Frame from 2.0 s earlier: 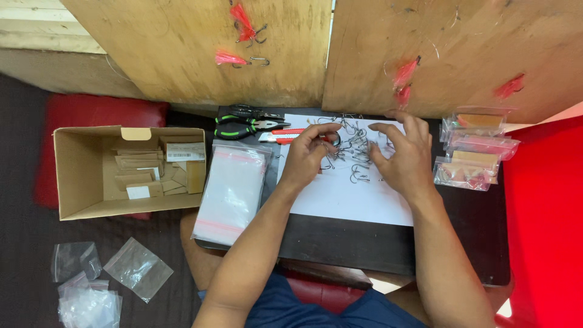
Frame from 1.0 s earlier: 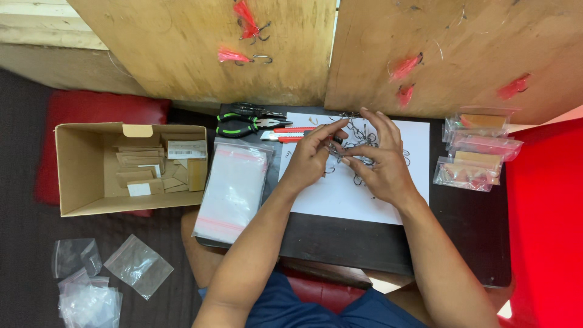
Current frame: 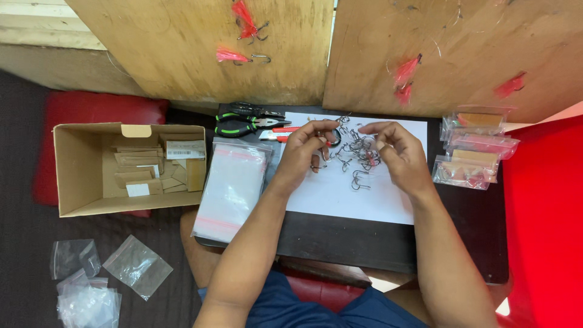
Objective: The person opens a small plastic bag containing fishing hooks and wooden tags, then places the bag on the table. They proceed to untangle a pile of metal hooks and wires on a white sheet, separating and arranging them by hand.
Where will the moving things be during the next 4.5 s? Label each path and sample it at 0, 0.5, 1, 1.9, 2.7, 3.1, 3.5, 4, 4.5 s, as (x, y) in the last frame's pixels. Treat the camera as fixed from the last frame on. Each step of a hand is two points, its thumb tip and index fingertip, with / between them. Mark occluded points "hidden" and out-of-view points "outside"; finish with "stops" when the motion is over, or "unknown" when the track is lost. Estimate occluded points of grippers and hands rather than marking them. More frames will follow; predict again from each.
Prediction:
tangled bunch of metal fishing hooks: (359, 152) (353, 155) (349, 150) (350, 148) (352, 145) stops
left hand: (322, 140)/(336, 125) (324, 144)/(337, 132) (323, 151)/(337, 128) (322, 156)/(340, 140) (336, 156)/(338, 153) stops
right hand: (377, 148)/(378, 148) (385, 143)/(382, 141) (340, 168)/(344, 162) (363, 160)/(358, 152) (364, 157)/(362, 143) (363, 154)/(363, 136) stops

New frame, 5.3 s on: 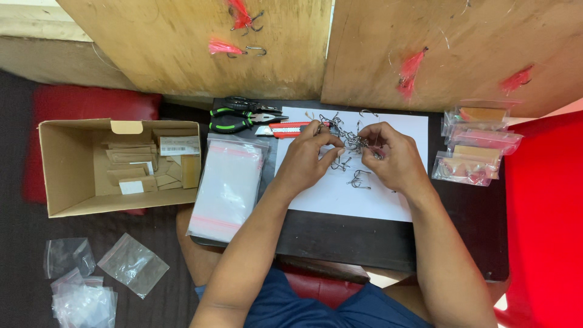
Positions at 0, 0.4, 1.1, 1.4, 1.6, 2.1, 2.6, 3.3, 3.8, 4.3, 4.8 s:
tangled bunch of metal fishing hooks: (353, 141) (350, 142) (351, 144) (356, 148) (357, 150) (359, 151) (359, 154) (356, 148) stops
right hand: (364, 153)/(363, 135) (362, 152)/(362, 134) (359, 152)/(360, 134) (362, 148)/(363, 133) (363, 150)/(363, 135) (366, 148)/(367, 134) (366, 155)/(365, 143) (364, 160)/(365, 135) (360, 164)/(360, 139) (362, 159)/(364, 133) (365, 160)/(361, 133)

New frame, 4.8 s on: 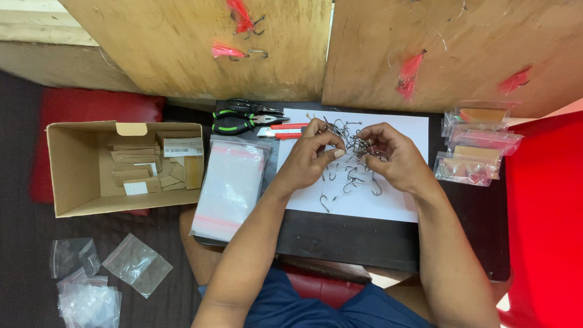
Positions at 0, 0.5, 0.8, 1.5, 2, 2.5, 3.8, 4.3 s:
tangled bunch of metal fishing hooks: (358, 147) (356, 150) (356, 148) (361, 140) (358, 139) (352, 138) (379, 144) (374, 139)
left hand: (341, 150)/(344, 151) (341, 150)/(344, 151) (342, 149)/(344, 151) (341, 149)/(343, 149) (340, 149)/(340, 148) (338, 142)/(340, 142) (313, 152)/(324, 134) (316, 156)/(332, 129)
right hand: (365, 160)/(361, 134) (363, 167)/(359, 140) (361, 164)/(365, 138) (374, 152)/(374, 128) (373, 153)/(375, 125) (358, 160)/(359, 154) (404, 134)/(407, 126) (344, 152)/(334, 146)

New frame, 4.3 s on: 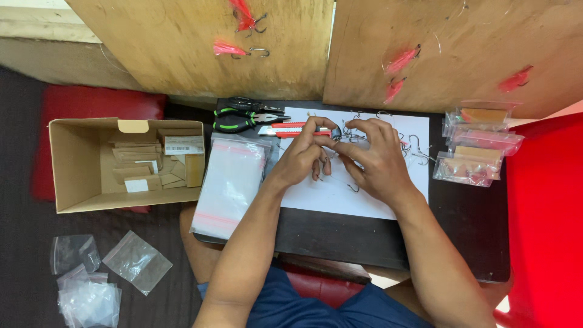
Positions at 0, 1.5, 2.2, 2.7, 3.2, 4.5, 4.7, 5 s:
tangled bunch of metal fishing hooks: (375, 142) (375, 142) (375, 142) (372, 138) (368, 136) (364, 142) (363, 142) (360, 145)
left hand: (317, 155)/(333, 128) (318, 139)/(325, 134) (329, 148)/(329, 140) (333, 149)/(336, 146) (330, 143)/(332, 140) (343, 141)/(346, 141) (343, 140)/(346, 137) (340, 136)/(343, 136)
right hand: (345, 151)/(335, 145) (374, 154)/(376, 154) (364, 168)/(366, 167) (369, 149)/(366, 142) (372, 149)/(367, 146) (364, 146)/(363, 145) stops

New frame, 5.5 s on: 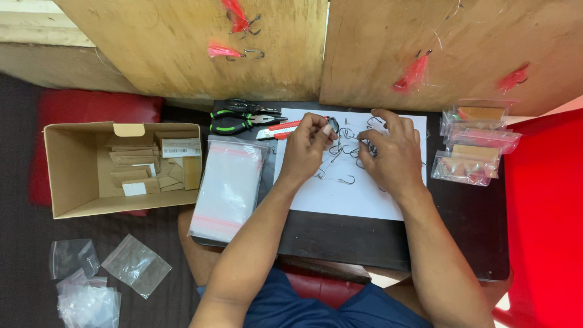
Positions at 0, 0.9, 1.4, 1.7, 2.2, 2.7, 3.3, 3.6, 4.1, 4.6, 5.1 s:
left hand: (327, 127)/(330, 129) (322, 126)/(326, 124) (321, 127)/(327, 124) (327, 129)/(332, 125) (333, 133)/(334, 129) (334, 135)/(337, 131) (339, 139)/(338, 131) (338, 161)/(329, 156) (318, 134)/(320, 139) (311, 124)/(314, 130) (328, 138)/(329, 137)
right hand: (365, 145)/(364, 140) (348, 154)/(351, 147) (343, 160)/(343, 141) (341, 153)/(340, 138) (339, 155)/(341, 147) (343, 156)/(341, 143) (343, 152)/(346, 149) (346, 147)/(350, 147) (349, 147)/(352, 144) (350, 151)/(349, 145) (356, 152)/(351, 149)

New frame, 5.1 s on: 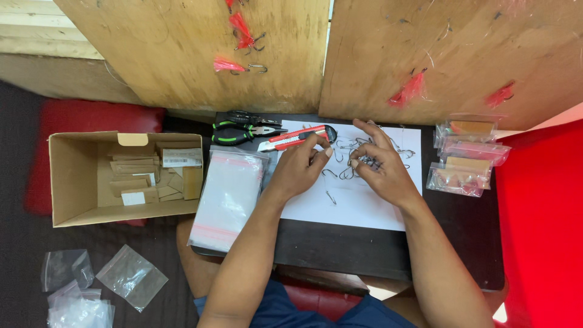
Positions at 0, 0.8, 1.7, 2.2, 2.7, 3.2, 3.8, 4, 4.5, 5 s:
left hand: (328, 150)/(329, 148) (333, 156)/(335, 151) (327, 150)/(330, 150) (328, 160)/(332, 159) (332, 157)/(335, 159) (336, 155)/(336, 158) (332, 148)/(332, 153) (330, 148)/(330, 154) (330, 158)/(334, 151) (338, 151)/(338, 151)
right hand: (354, 163)/(350, 161) (352, 174)/(351, 171) (358, 163)/(357, 165) (348, 163)/(358, 165) (352, 165)/(349, 161) (343, 176)/(348, 158) (355, 163)/(352, 160) (361, 156)/(361, 154) (361, 148)/(361, 148) (364, 145)/(363, 136)

